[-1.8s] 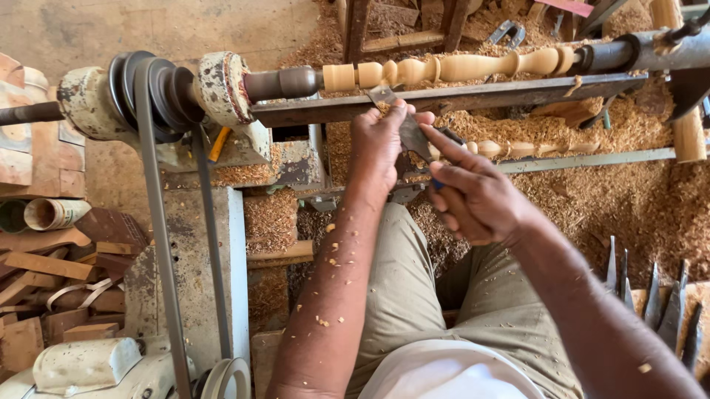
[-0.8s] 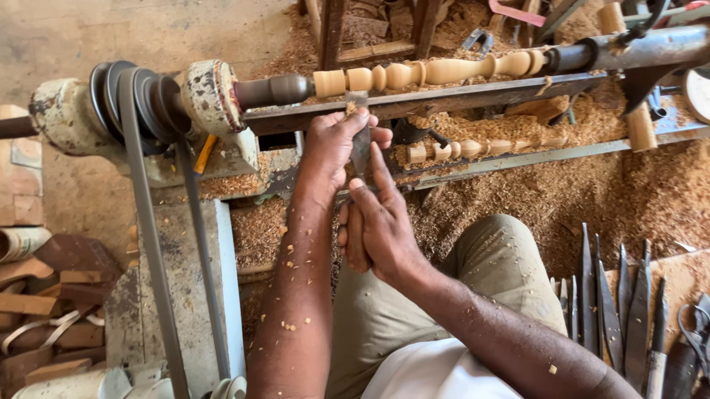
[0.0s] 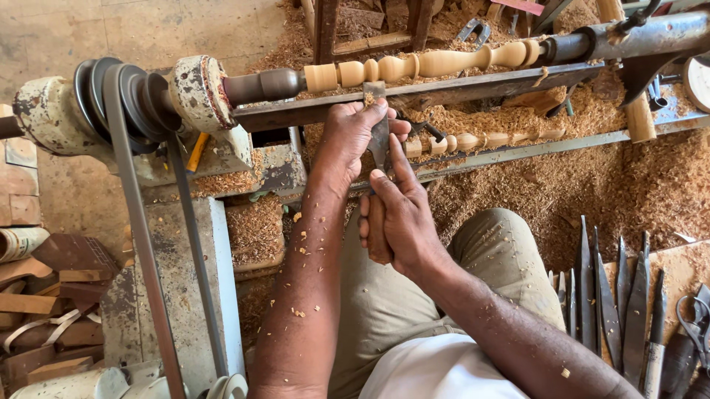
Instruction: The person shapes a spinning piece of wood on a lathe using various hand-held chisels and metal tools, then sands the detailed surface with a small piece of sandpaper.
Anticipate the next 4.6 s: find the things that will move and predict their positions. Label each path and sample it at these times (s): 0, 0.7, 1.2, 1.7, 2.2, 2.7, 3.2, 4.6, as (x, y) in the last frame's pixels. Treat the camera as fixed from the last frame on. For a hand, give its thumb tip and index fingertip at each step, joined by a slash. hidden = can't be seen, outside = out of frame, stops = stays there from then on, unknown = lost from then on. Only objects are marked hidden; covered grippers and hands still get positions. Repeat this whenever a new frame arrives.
flat chisel with wooden handle and blue collar: (378, 171) (407, 156) (428, 130) (423, 131) (397, 152) (370, 166) (355, 167) (369, 166)
left hand: (382, 99)/(390, 112) (380, 98)/(388, 103) (377, 91)/(384, 108) (375, 87)/(382, 100) (372, 92)/(380, 100) (374, 98)/(381, 109) (378, 102)/(382, 116) (384, 111)/(385, 138)
right hand: (377, 176)/(395, 136) (418, 157)/(405, 118) (439, 123)/(402, 98) (435, 128)/(405, 99) (411, 156)/(399, 119) (369, 171)/(385, 131) (346, 175)/(380, 135) (368, 172)/(388, 130)

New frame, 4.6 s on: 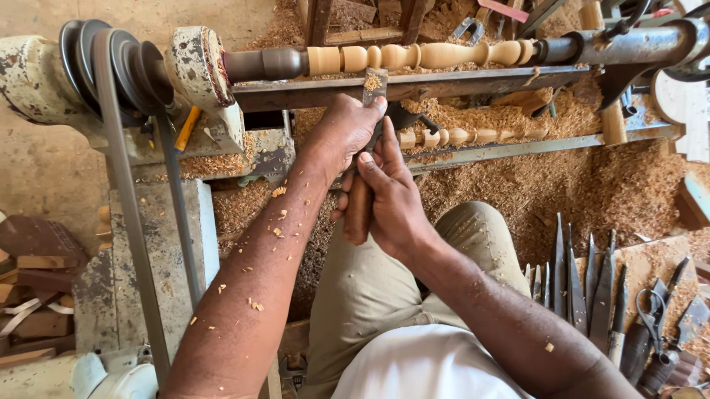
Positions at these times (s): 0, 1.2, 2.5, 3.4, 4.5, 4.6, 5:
flat chisel with wooden handle and blue collar: (365, 154) (395, 154) (364, 154) (338, 137) (389, 155) (394, 154) (415, 149)
left hand: (383, 100)/(381, 128) (382, 100)/(388, 117) (381, 101)/(386, 125) (383, 97)/(376, 120) (394, 98)/(399, 122) (396, 96)/(400, 117) (399, 92)/(406, 98)
right hand: (366, 158)/(387, 118) (404, 159)/(397, 118) (370, 148)/(350, 169) (347, 126)/(319, 132) (396, 141)/(383, 168) (401, 141)/(389, 169) (425, 137)/(416, 165)

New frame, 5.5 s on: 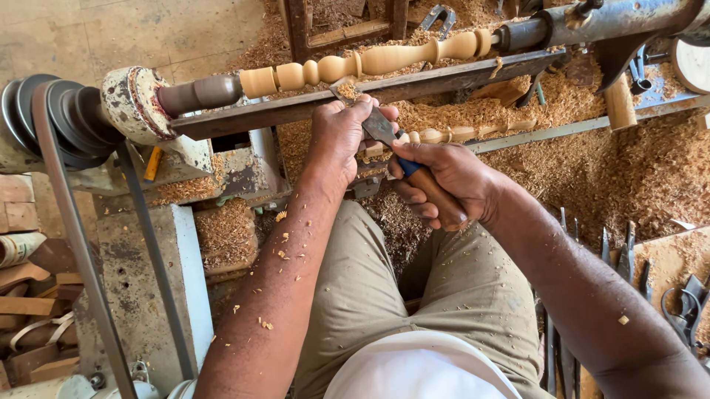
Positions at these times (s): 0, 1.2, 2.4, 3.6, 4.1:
flat chisel with wooden handle and blue collar: (398, 153) (364, 168) (373, 164) (443, 94) (436, 105)
left hand: (368, 96)/(376, 101) (354, 105)/(364, 111) (364, 99)/(374, 110) (367, 81)/(379, 97) (366, 86)/(374, 102)
right hand: (401, 143)/(398, 173) (367, 161)/(358, 189) (374, 156)/(364, 184) (439, 108)/(416, 84) (441, 117)/(421, 99)

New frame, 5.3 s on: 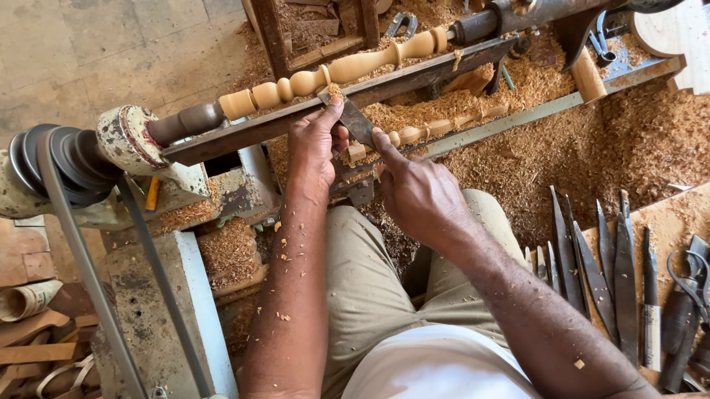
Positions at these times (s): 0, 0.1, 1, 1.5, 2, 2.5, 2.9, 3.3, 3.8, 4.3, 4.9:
flat chisel with wooden handle and blue collar: (378, 147) (379, 149) (400, 128) (413, 105) (389, 149) (372, 163) (368, 159) (356, 156) (352, 157) (381, 162) (384, 159)
left hand: (338, 101)/(341, 114) (339, 101)/(339, 115) (346, 97)/(343, 111) (350, 92)/(352, 107) (343, 101)/(342, 115) (368, 102)/(381, 113) (371, 101)/(381, 112) (374, 103)/(384, 112) (376, 104)/(383, 116) (387, 100)/(396, 111) (382, 101)/(392, 113)
right hand: (385, 169)/(382, 127) (385, 176)/(385, 130) (415, 144)/(398, 114) (422, 124)/(391, 85) (382, 167)/(377, 114) (370, 164)/(380, 119) (363, 159)/(380, 114) (348, 153)/(378, 114) (342, 153)/(373, 117) (374, 153)/(389, 111) (383, 154)/(395, 113)

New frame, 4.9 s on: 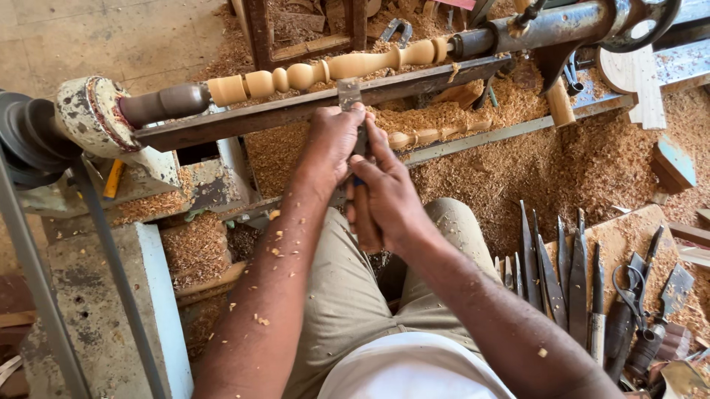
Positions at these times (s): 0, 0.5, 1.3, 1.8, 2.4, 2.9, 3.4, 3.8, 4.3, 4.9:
flat chisel with wooden handle and blue collar: (358, 165) (353, 167) (383, 159) (389, 154) (394, 153) (399, 151) (400, 151) (394, 156) (382, 162) (352, 170)
left hand: (361, 106)/(369, 119) (351, 99)/(363, 115) (365, 93)/(377, 107) (368, 91)/(382, 104) (371, 89)/(382, 100) (376, 90)/(388, 100) (377, 91)/(389, 101) (373, 91)/(385, 102) (364, 97)/(377, 108) (350, 101)/(361, 113)
right hand: (360, 160)/(373, 120) (351, 162)/(367, 120) (383, 152)/(383, 108) (390, 148)/(387, 104) (399, 146)/(391, 103) (402, 142)/(398, 100) (401, 143)/(395, 99) (394, 148)/(389, 105) (382, 153)/(381, 111) (353, 164)/(368, 123)

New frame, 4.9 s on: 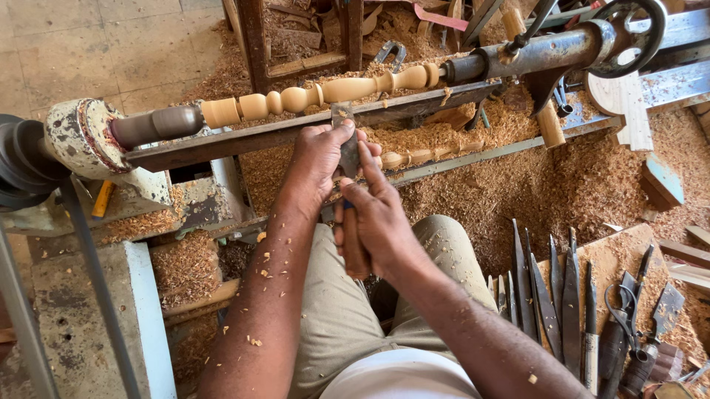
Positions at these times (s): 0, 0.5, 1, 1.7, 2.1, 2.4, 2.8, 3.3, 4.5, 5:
flat chisel with wooden handle and blue collar: (349, 190) (330, 194) (467, 277) (492, 291) (481, 291) (482, 272) (439, 182) (433, 170) (419, 179) (415, 178)
left hand: (349, 120)/(359, 132) (345, 125)/(332, 146) (573, 31)/(569, 5) (383, 44)/(390, 21) (316, 85)/(321, 73) (333, 80)/(335, 77) (418, 118)/(421, 133) (413, 110)/(412, 123) (412, 113)/(415, 123) (411, 113)/(416, 118)
right hand: (349, 186)/(366, 143) (331, 195)/(352, 154) (469, 277)/(475, 247) (491, 285)/(495, 255) (482, 291)/(486, 254) (483, 278)/(484, 231) (458, 181)/(452, 139) (446, 163)/(441, 129) (424, 170)/(433, 135) (418, 167)/(432, 135)

